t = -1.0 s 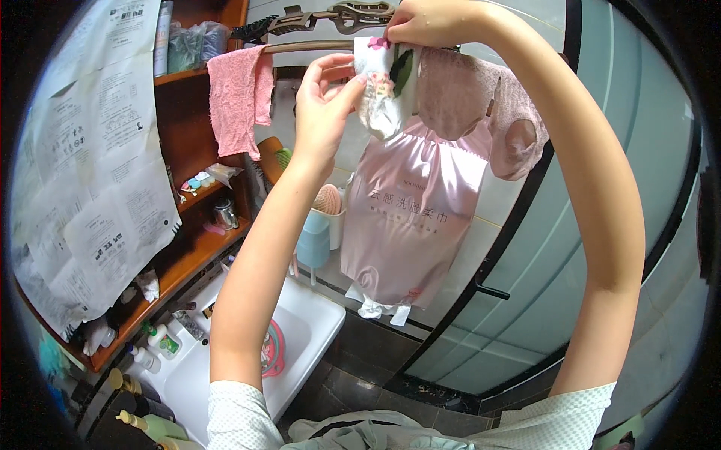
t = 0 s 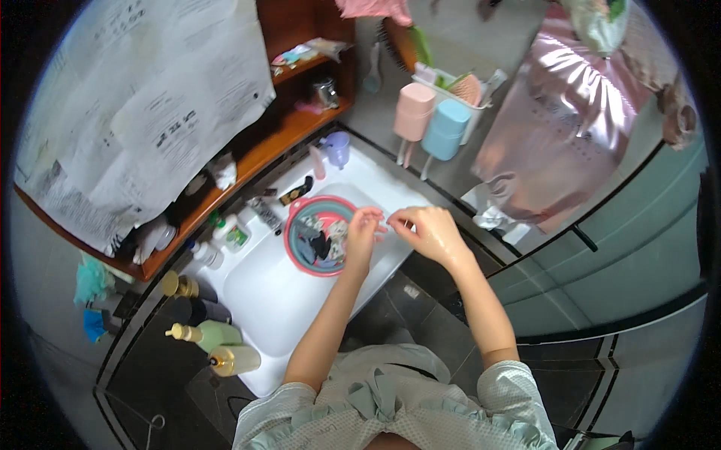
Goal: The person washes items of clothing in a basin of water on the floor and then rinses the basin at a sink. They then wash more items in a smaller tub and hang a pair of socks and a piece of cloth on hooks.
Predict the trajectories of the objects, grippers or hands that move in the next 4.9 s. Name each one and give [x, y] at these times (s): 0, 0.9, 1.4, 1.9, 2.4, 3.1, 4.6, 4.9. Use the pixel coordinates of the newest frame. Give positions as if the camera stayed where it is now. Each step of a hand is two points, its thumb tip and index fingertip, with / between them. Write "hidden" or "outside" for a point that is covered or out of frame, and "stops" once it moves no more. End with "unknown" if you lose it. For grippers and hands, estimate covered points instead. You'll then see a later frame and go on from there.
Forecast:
white sock with green stripes: [336, 246] [336, 246] [335, 250] [328, 239] [326, 236] [320, 222] [311, 227] [331, 245]
left hand: [374, 219]/[378, 212] [335, 271]/[335, 268] [331, 269]/[332, 268] [325, 254]/[324, 249] [311, 247]/[302, 243] [285, 234]/[284, 234] [295, 240]/[279, 226] [320, 242]/[331, 245]
right hand: [397, 226]/[396, 224] [347, 260]/[349, 257] [338, 256]/[343, 254] [342, 252]/[338, 245] [352, 223]/[342, 226] [360, 210]/[345, 211] [328, 226]/[322, 224] [333, 225]/[327, 227]

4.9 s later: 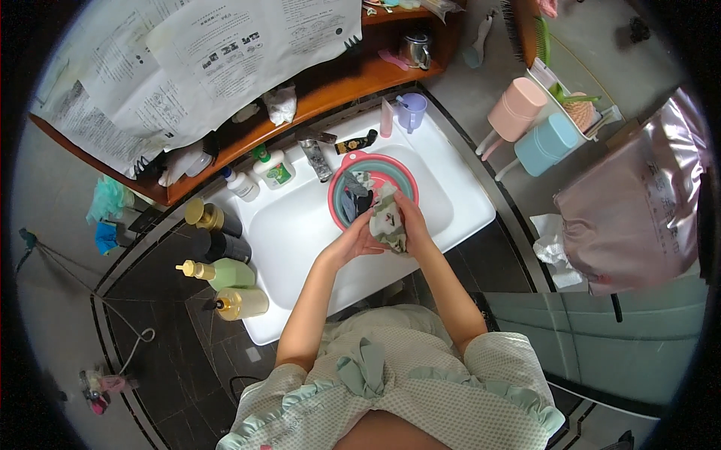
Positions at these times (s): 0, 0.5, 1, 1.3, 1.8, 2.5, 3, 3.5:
white sock with green stripes: [388, 222] [384, 234] [395, 244] [408, 270] [386, 264] [413, 267] [439, 286] [441, 278]
left hand: [373, 210]/[383, 216] [364, 207]/[372, 211] [370, 221]/[373, 229] [398, 253]/[401, 232] [385, 275]/[394, 226] [378, 280]/[382, 229] [425, 274]/[438, 241] [440, 255]/[453, 241]
right hand: [393, 196]/[385, 196] [412, 216]/[406, 221] [421, 224]/[413, 222] [407, 240]/[403, 242] [415, 276]/[410, 270] [462, 251]/[455, 250] [436, 261]/[432, 255] [483, 219]/[464, 228]

